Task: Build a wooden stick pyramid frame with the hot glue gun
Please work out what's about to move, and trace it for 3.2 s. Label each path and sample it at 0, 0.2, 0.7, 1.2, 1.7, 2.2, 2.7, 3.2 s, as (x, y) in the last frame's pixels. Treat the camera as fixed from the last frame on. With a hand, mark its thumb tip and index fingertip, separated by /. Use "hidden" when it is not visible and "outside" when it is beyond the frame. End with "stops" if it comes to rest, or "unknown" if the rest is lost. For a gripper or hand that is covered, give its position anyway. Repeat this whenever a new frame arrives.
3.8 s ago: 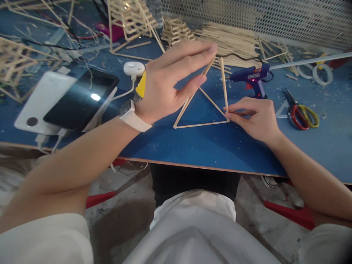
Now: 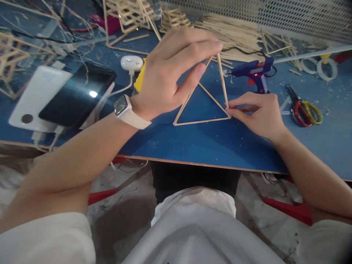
left hand: (201, 70)/(229, 50) (201, 66)/(230, 51) (193, 77)/(219, 51) (196, 87)/(223, 49) (192, 78)/(222, 50) (201, 67)/(212, 48) (199, 76)/(214, 47) (196, 73)/(202, 32)

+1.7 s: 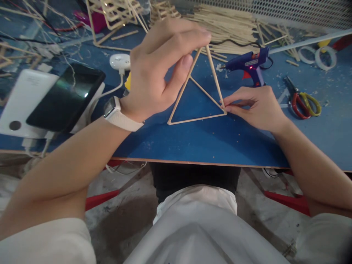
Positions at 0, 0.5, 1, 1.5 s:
left hand: (180, 73)/(211, 40) (189, 60)/(203, 40) (187, 71)/(204, 38) (184, 67)/(190, 23)

